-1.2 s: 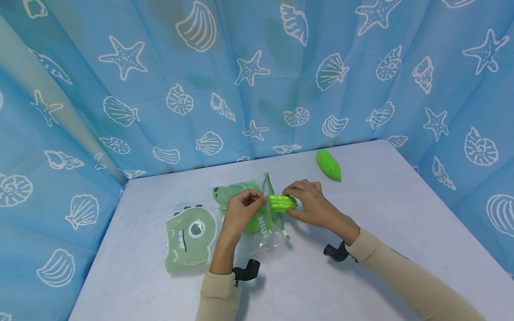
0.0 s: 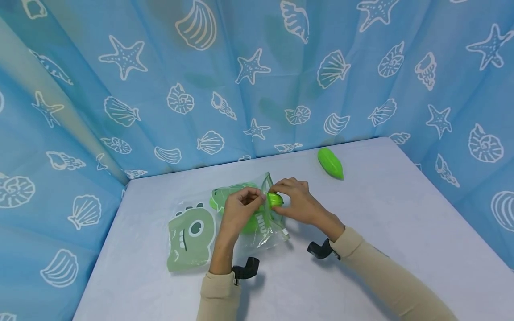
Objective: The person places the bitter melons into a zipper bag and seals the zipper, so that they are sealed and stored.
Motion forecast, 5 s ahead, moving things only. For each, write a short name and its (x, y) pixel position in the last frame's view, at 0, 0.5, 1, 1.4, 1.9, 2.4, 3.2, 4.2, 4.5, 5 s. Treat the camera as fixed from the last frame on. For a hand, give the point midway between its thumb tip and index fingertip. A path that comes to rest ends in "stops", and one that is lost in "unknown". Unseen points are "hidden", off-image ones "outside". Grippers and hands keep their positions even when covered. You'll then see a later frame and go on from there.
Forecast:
green bitter melon: (330, 163) (330, 163) (330, 163) (329, 163) (331, 162) (327, 161) (297, 189) (271, 191) (268, 190) (262, 190)
right hand: (273, 198) (269, 199) (288, 188) (328, 165) (339, 168) (335, 165) (309, 190) (280, 191) (276, 190) (271, 188)

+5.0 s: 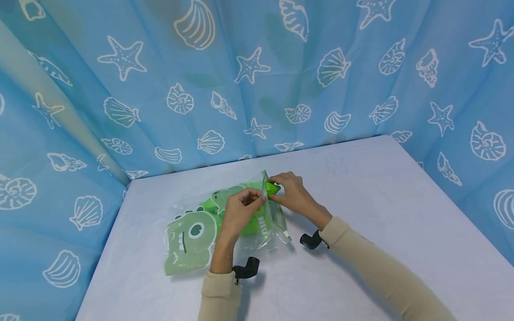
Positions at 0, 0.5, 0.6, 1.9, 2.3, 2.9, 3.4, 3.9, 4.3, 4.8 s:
clear zipper bag with green dinosaur print: (226, 225) (223, 226) (223, 225) (290, 220) (286, 223) (289, 207) (291, 191) (284, 185) (280, 185) (277, 190)
green bitter melon: (262, 190) (257, 193) (257, 193) (307, 217) (295, 222) (303, 198) hidden hidden hidden hidden
left hand: (268, 196) (267, 196) (267, 196) (255, 186) (253, 185) (248, 194) (254, 196) (221, 182) (216, 175) (217, 175)
right hand: (271, 188) (275, 184) (281, 181) (315, 181) (318, 192) (338, 157) (354, 150) (356, 151) (358, 132) (234, 171)

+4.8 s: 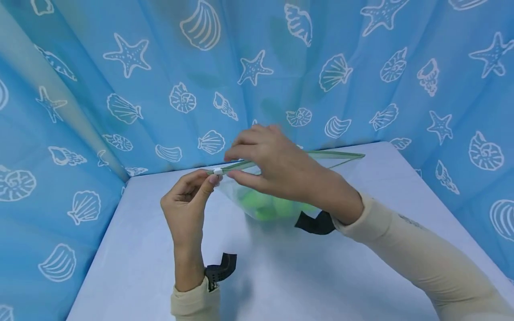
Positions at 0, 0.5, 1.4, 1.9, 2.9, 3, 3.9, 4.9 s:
right hand: (235, 170) (225, 175) (246, 173) (258, 172) (276, 171) (277, 170) (293, 170) (307, 169)

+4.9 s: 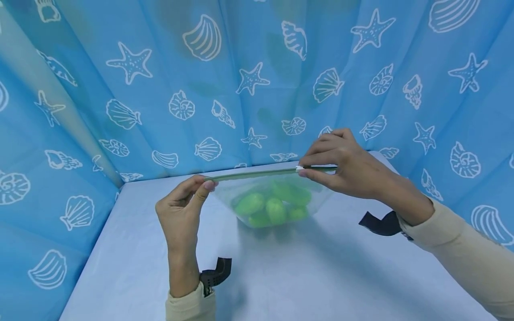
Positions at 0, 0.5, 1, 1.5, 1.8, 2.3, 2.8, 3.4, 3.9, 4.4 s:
clear zipper bag with green dinosaur print: (272, 195) (272, 195) (272, 196) (270, 195) (270, 194) (272, 196) (271, 197) (271, 172) (263, 136) (263, 168)
left hand: (216, 180) (216, 181) (216, 181) (213, 181) (213, 180) (213, 181) (212, 181) (216, 132) (215, 97) (213, 156)
right hand: (304, 173) (311, 172) (318, 173) (324, 170) (328, 169) (338, 170) (341, 171) (331, 134) (316, 98) (318, 147)

